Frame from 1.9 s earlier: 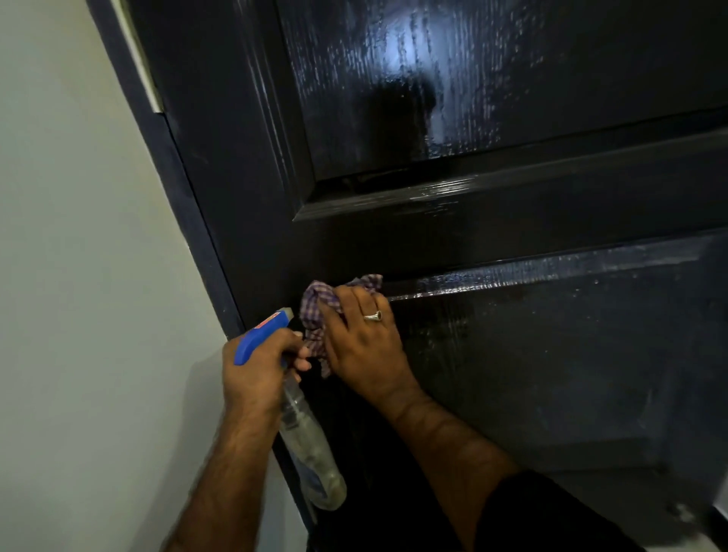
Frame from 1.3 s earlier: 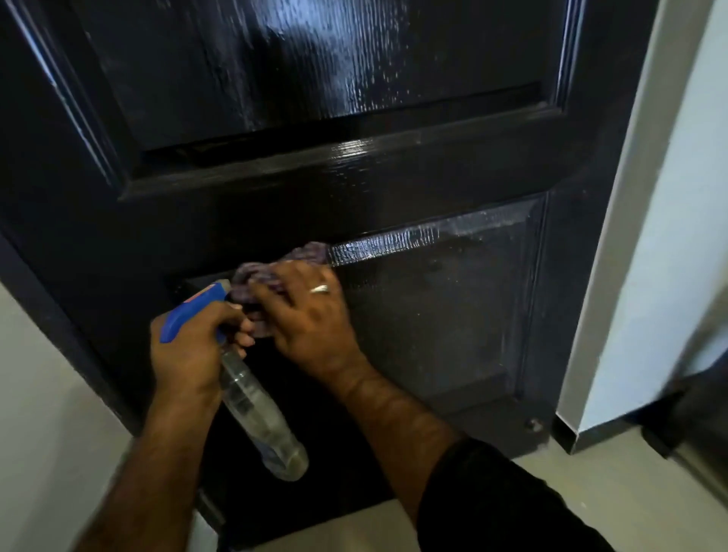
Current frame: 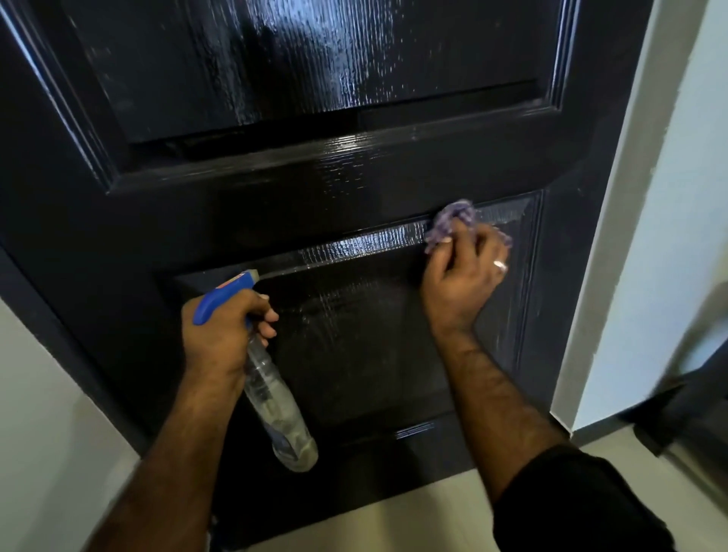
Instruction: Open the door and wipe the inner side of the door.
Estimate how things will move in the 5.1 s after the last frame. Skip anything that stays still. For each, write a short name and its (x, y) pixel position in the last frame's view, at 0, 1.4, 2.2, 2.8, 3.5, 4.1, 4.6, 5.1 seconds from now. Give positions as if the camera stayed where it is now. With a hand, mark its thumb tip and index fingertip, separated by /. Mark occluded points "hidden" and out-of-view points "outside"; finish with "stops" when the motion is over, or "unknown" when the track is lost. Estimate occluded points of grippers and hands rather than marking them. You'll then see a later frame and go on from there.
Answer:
clear spray bottle with blue nozzle: (266, 381) (403, 338) (441, 330) (477, 331) (503, 279) (488, 343) (481, 399) (480, 416)
purple checkered cloth: (458, 225) (485, 218) (524, 211) (558, 311) (560, 269) (547, 251) (548, 292) (558, 313)
left hand: (256, 296)/(264, 297) (429, 254)/(429, 269) (457, 247)/(464, 254) (490, 265)/(501, 268) (520, 205)/(525, 219) (509, 276)/(509, 284) (495, 354)/(494, 364) (490, 370)/(490, 380)
right hand: (431, 244)/(437, 226) (475, 236)/(477, 218) (525, 232)/(534, 202) (546, 306)/(567, 299) (544, 274)/(566, 259) (532, 269)/(552, 247) (535, 309)/(554, 291) (548, 316)/(561, 305)

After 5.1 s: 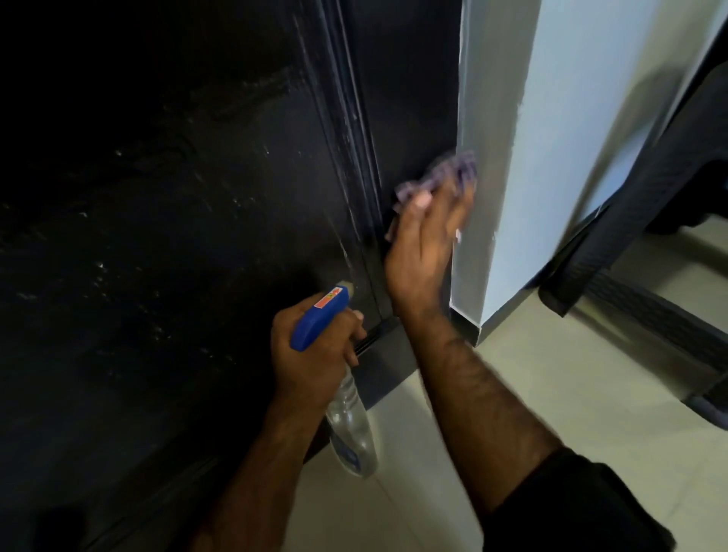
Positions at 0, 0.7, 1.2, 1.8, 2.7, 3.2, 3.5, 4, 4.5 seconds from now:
clear spray bottle with blue nozzle: (344, 393) (313, 408) (284, 415) (287, 409) (289, 356) (246, 318) (244, 371) (156, 344) (100, 356)
purple checkered cloth: (437, 182) (329, 198) (345, 180) (352, 253) (377, 301) outside (371, 256) outside outside
left hand: (349, 310)/(351, 326) (303, 325)/(307, 333) (291, 313)/(292, 322) (289, 295)/(293, 316) (288, 233)/(299, 254) (243, 138)/(262, 159) (235, 187)/(244, 178) (115, 89)/(144, 138) (58, 72)/(77, 97)
right hand: (422, 191)/(441, 167) (338, 246)/(334, 209) (357, 188)/(367, 153) (384, 227)/(369, 241) (402, 287)/(399, 277) outside (369, 254)/(376, 243) outside outside

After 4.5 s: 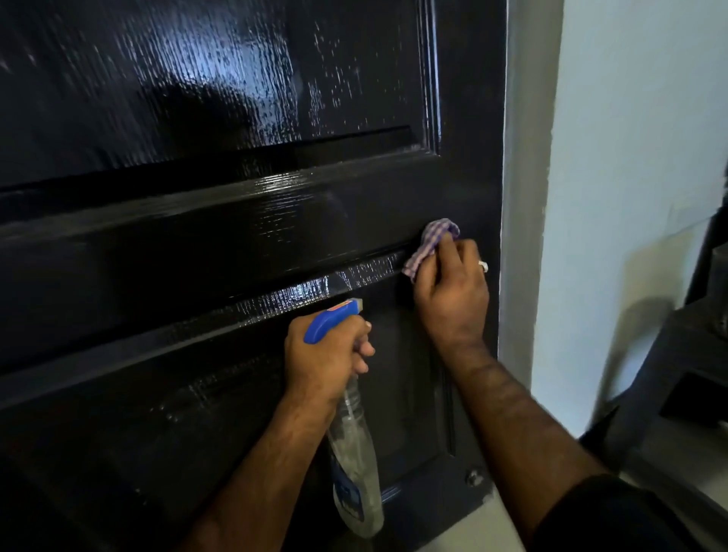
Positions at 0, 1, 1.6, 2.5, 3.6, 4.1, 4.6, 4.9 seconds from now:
clear spray bottle with blue nozzle: (349, 427) (306, 513) (285, 551) outside outside outside outside outside
purple checkered cloth: (430, 244) (408, 292) (301, 376) (389, 427) (292, 488) outside (62, 520) (198, 453)
left hand: (360, 324)/(366, 334) (310, 427)/(314, 444) (285, 463)/(289, 469) (276, 482)/(287, 493) outside outside outside outside
right hand: (433, 261)/(437, 248) (391, 321)/(398, 294) (300, 419)/(286, 391) (399, 446)/(377, 425) (334, 464)/(285, 464) (212, 533)/(152, 541) (142, 526)/(76, 520) (223, 463)/(181, 436)

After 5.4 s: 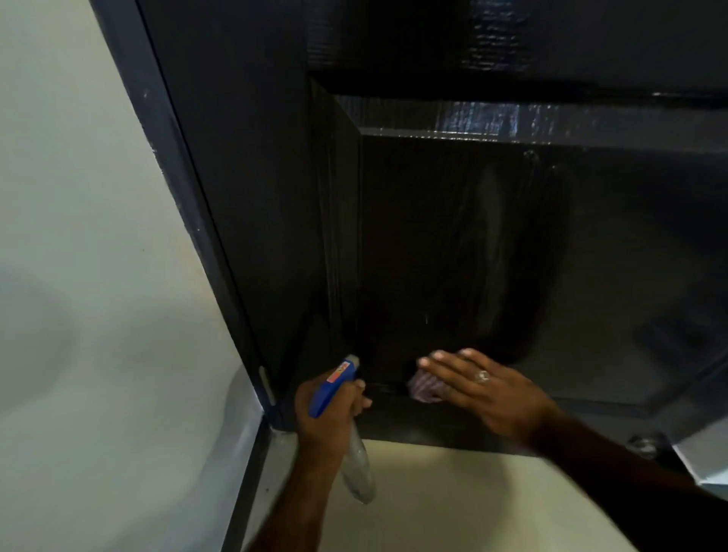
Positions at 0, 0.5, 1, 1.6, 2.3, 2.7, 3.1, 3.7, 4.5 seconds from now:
clear spray bottle with blue nozzle: (351, 442) (339, 402) (346, 417) (348, 381) (269, 355) (394, 342) (474, 403) (430, 330) (223, 285)
purple checkered cloth: (429, 384) (361, 350) (423, 270) (365, 313) (270, 164) (637, 170) (681, 332) (492, 337) (287, 272)
left hand: (352, 387)/(355, 383) (326, 339)/(338, 343) (341, 344)/(353, 351) (339, 305)/(359, 307) (247, 266)/(261, 253) (398, 232)/(415, 246) (495, 305)/(496, 318) (449, 250)/(442, 286) (216, 218)/(234, 244)
right hand: (475, 379)/(435, 363) (402, 360)/(362, 341) (437, 319)/(417, 284) (411, 340)/(378, 312) (308, 218)/(270, 163) (620, 200)/(673, 134) (669, 317)/(681, 339) (509, 347)/(478, 338) (292, 294)/(277, 278)

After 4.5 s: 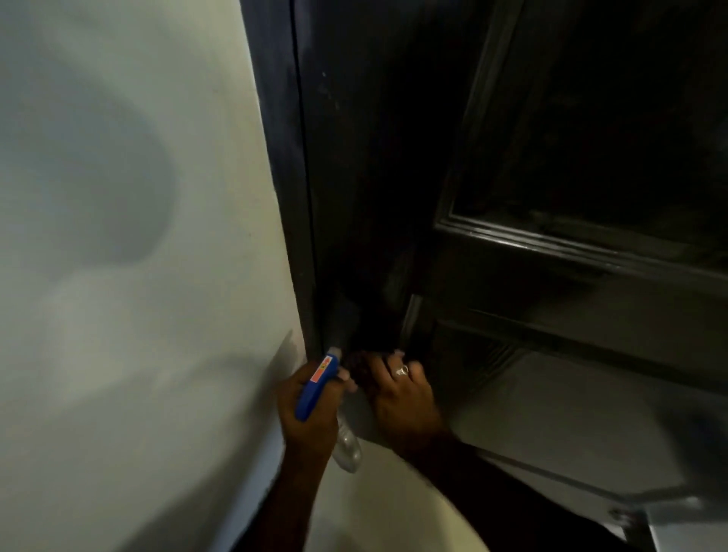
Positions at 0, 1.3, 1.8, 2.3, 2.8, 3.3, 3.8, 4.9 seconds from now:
purple checkered cloth: (364, 369) hidden outside outside hidden hidden hidden hidden
dark paneled door with silver knob: (512, 245) (512, 245) (512, 245) (691, 10) (637, 14) outside outside outside

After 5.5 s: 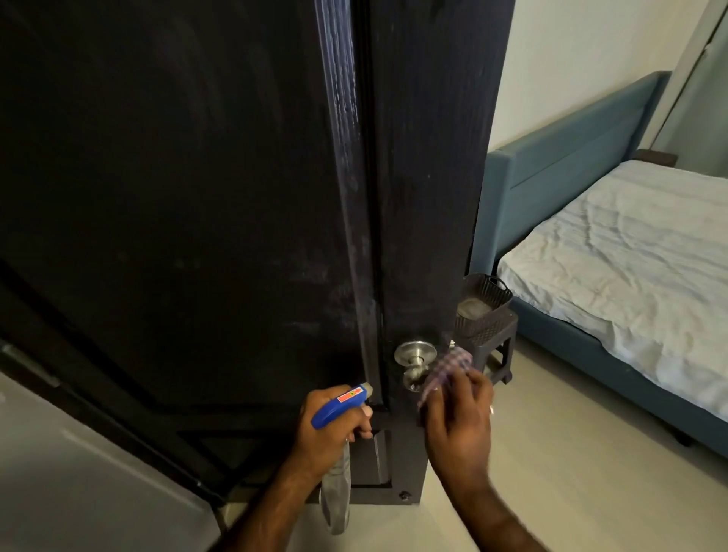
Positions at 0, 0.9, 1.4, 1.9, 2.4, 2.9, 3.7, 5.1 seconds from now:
clear spray bottle with blue nozzle: (338, 464) (342, 420) (331, 396) (330, 386) (338, 383) (341, 383) (354, 380) (353, 380)
purple checkered cloth: (445, 371) (414, 340) (406, 369) (417, 335) (416, 321) (420, 331) (416, 343) (403, 343)
dark paneled door with silver knob: (250, 239) (272, 237) (268, 217) (272, 211) (283, 202) (282, 217) (296, 219) (297, 227)
left hand: (367, 405)/(367, 421) (373, 373)/(372, 389) (362, 356)/(362, 373) (361, 349)/(360, 365) (365, 348)/(365, 358) (368, 347)/(368, 358) (379, 344)/(377, 357) (370, 343)/(368, 359)
right hand: (428, 388)/(430, 371) (400, 363)/(411, 342) (430, 339)/(400, 342) (407, 354)/(415, 324) (405, 321)/(414, 311) (415, 346)/(428, 311) (419, 344)/(422, 321) (398, 342)/(397, 324)

